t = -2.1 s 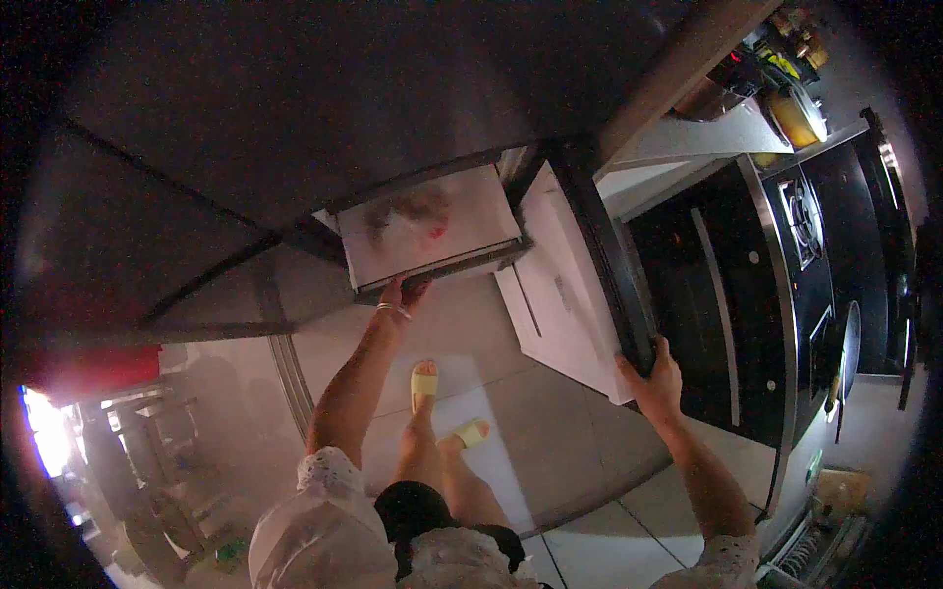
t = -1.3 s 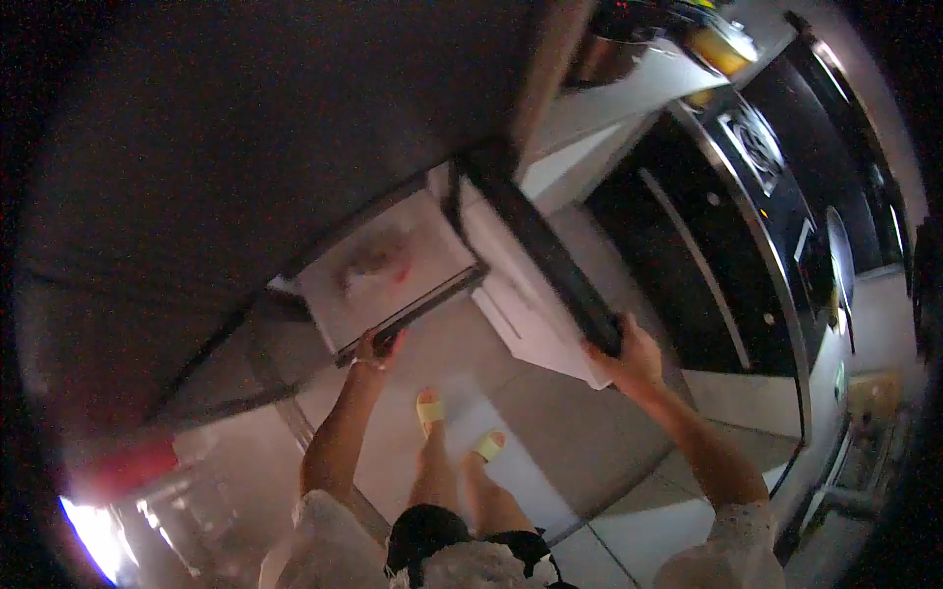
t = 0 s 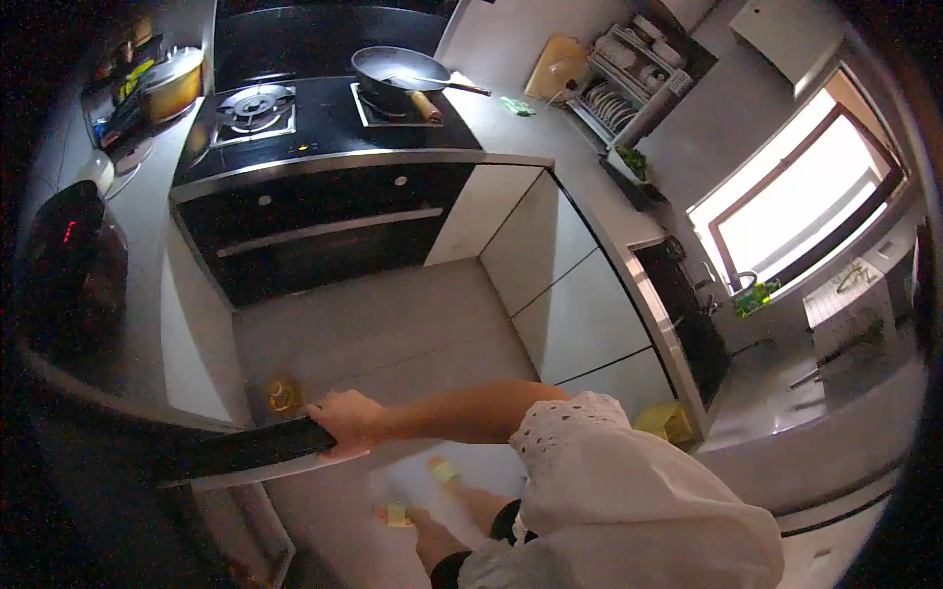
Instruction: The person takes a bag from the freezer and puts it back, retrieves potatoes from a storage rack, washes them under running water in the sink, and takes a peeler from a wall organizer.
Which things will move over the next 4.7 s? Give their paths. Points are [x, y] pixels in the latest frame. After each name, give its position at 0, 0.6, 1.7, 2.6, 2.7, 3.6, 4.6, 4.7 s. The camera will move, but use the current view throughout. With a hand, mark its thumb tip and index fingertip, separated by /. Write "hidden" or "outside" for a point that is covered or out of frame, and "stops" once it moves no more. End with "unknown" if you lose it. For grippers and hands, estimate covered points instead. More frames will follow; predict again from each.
translucent plastic bag with red print: [238, 544] [238, 544] [238, 544] [231, 530] [229, 530] [259, 567] [417, 482] [427, 456]
dark freezer door with white lining: [248, 454] [248, 455] [261, 438] [250, 437] [252, 436] [259, 445] [263, 429] [263, 429]
left hand: [225, 529]/[230, 522] [242, 521]/[245, 515] [274, 562]/[274, 557] [235, 533]/[225, 529] [234, 533]/[224, 529] outside [410, 498]/[390, 492] [342, 517]/[338, 508]
right hand: [329, 453]/[323, 418] [331, 453]/[323, 420] [309, 440]/[302, 407] [303, 419]/[289, 384] [306, 418]/[293, 384] [311, 437]/[304, 401] [427, 474]/[409, 471] [457, 442]/[437, 438]

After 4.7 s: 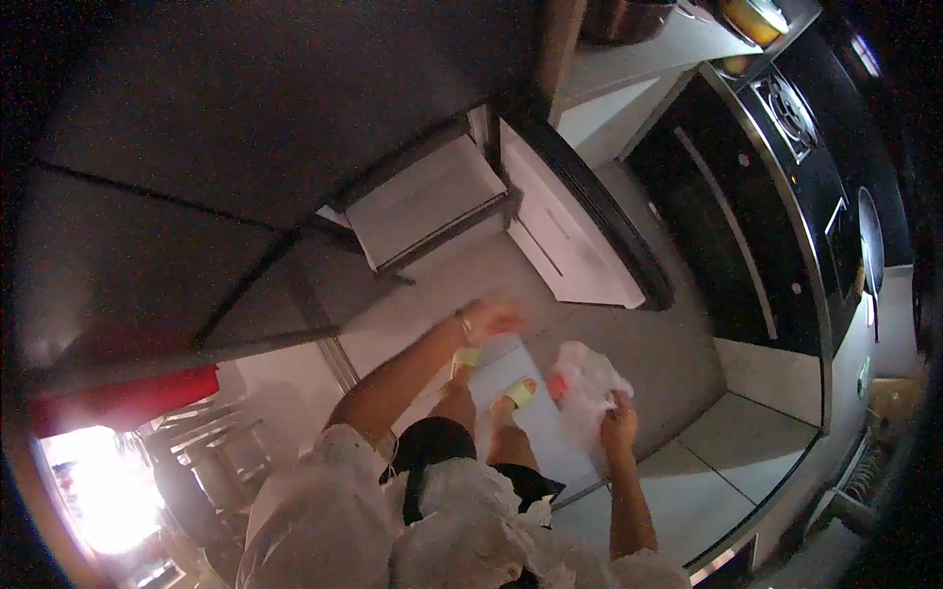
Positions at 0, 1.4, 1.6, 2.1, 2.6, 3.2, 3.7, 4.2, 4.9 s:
translucent plastic bag with red print: [585, 386] [623, 498] [610, 505] [635, 494] [650, 508] [667, 547] [760, 563] [808, 534] [793, 533]
dark freezer door with white lining: [579, 214] [574, 220] [563, 228] [461, 224] [423, 226] hidden hidden hidden hidden
left hand: [514, 310]/[518, 304] [661, 268]/[656, 253] [644, 288]/[628, 281] [436, 315]/[432, 297] [399, 267]/[395, 255] [598, 306]/[598, 295] [786, 502]/[791, 504] [804, 542]/[808, 545] [793, 531]/[797, 529]
right hand: [608, 413]/[609, 393] [633, 519]/[636, 515] [625, 519]/[626, 517] [648, 509]/[645, 504] [660, 529]/[661, 524] [668, 562]/[670, 555] [756, 577]/[755, 574] [803, 541]/[806, 539] outside

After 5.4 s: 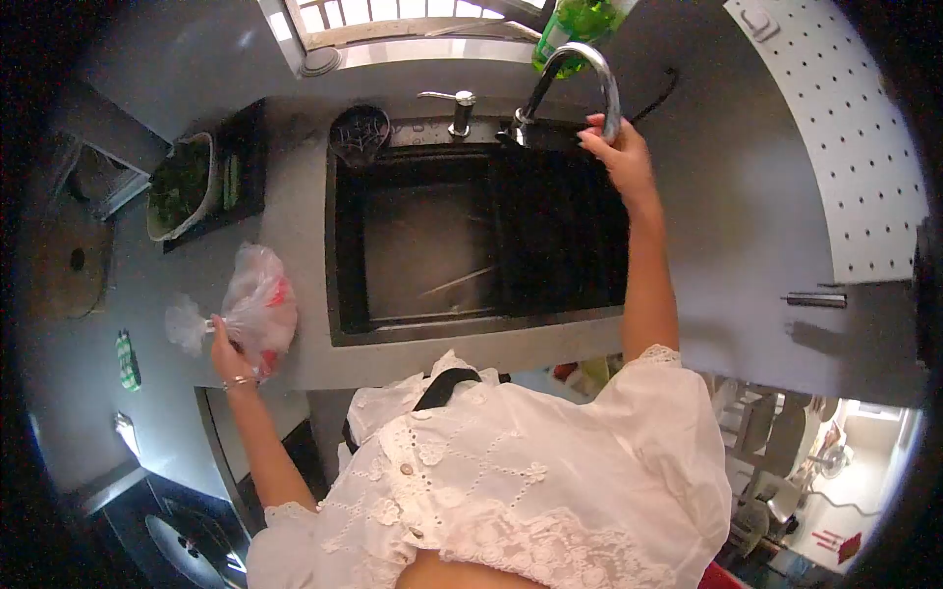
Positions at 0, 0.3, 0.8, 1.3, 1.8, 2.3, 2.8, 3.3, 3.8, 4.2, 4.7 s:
black sink insert basin: [560, 236] [560, 236] [560, 236] [560, 236] [560, 236] [560, 236] [563, 231] [580, 230] [548, 263] [573, 227] [564, 232]
right hand: [585, 133]/[590, 121] [566, 142]/[555, 131] [523, 151]/[509, 147] [538, 179]/[527, 186] [518, 163]/[504, 162] [561, 180]/[562, 166] [597, 273]/[604, 244] [641, 213]/[627, 181] [590, 213]/[579, 181] [635, 257]/[631, 223] [607, 264]/[617, 237]

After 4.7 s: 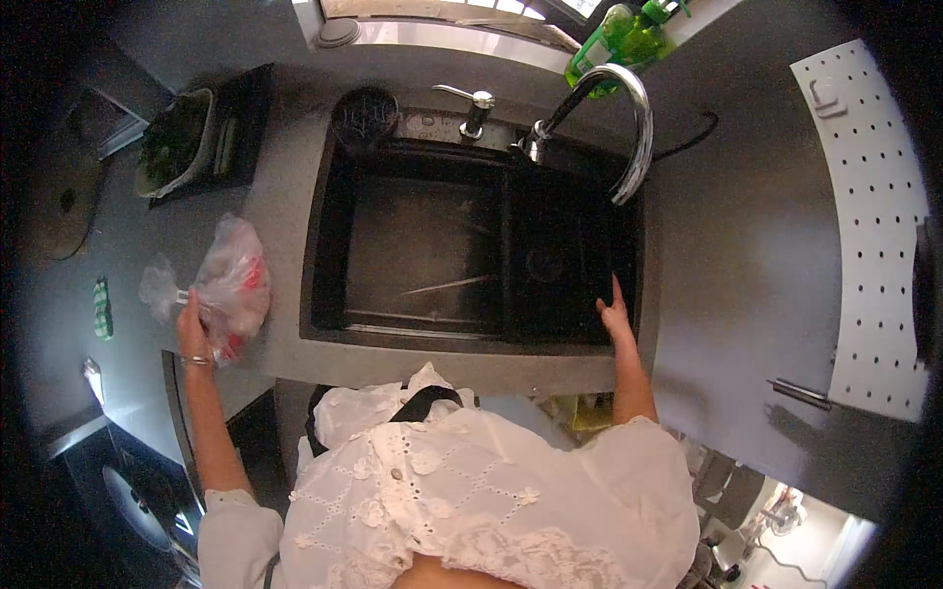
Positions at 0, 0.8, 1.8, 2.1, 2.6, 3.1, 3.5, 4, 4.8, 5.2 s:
translucent plastic bag with red print: [225, 289] [224, 290] [215, 290] [198, 300] [201, 294] [209, 299] [202, 302] [184, 305] [182, 304] [215, 307]
black sink insert basin: [560, 258] [557, 256] [494, 255] stops
left hand: [192, 293]/[205, 299] [189, 300]/[203, 308] [195, 293]/[209, 307] [199, 305]/[204, 304] [200, 308]/[199, 307] [203, 316]/[198, 311] [210, 318]/[211, 310] [144, 301]/[142, 302] [174, 293]/[175, 289] [202, 286]/[206, 285]
right hand: [597, 300]/[613, 274] [583, 295]/[606, 283] [368, 279]/[366, 268] [205, 312]/[210, 296] [229, 306]/[243, 297] [222, 306]/[226, 288] [218, 313]/[224, 298] [389, 242]/[402, 243] [203, 266]/[211, 261] [213, 318]/[229, 314]

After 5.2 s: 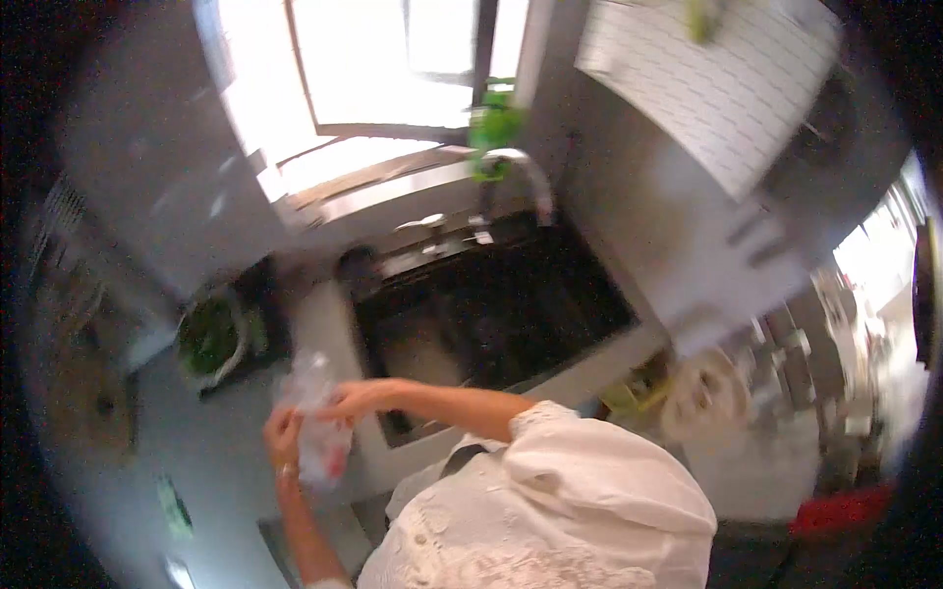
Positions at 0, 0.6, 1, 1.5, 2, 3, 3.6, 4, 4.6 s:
translucent plastic bag with red print: [314, 423] [341, 408] [344, 416] [324, 413] [316, 412] [310, 412] [297, 409] [294, 406] [306, 407]
left hand: [296, 413]/[297, 414] [294, 407]/[313, 413] [317, 430]/[319, 423] [317, 449]/[302, 430] [331, 438]/[312, 426] [348, 426]/[309, 400] [337, 413]/[322, 397] [322, 417]/[308, 404] [327, 419]/[321, 412]
right hand: [320, 419]/[329, 424] [352, 412]/[337, 405] [351, 427]/[337, 422] [323, 432]/[321, 422] [345, 422]/[341, 401] [337, 429]/[324, 415] [340, 395]/[315, 383] [329, 381]/[327, 381] [335, 369]/[329, 367]

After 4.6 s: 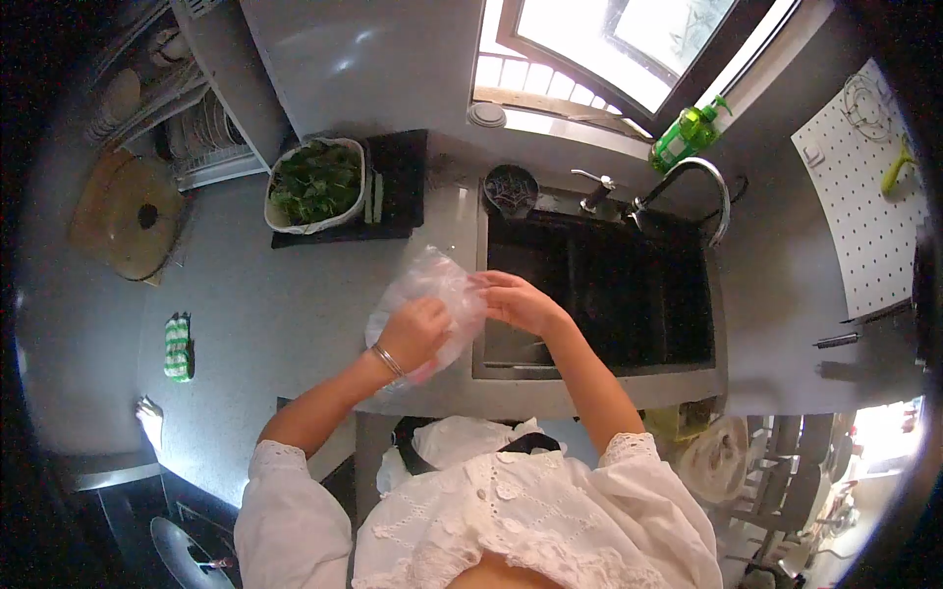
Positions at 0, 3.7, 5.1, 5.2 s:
translucent plastic bag with red print: [427, 314] [479, 327] [463, 322] [458, 320]
left hand: [448, 335]/[444, 325] [460, 346]/[441, 329] [447, 327]/[425, 321] [442, 326]/[420, 321]
right hand: [484, 288]/[471, 281] [481, 344]/[478, 326] [452, 352]/[451, 331] [452, 351]/[451, 330]

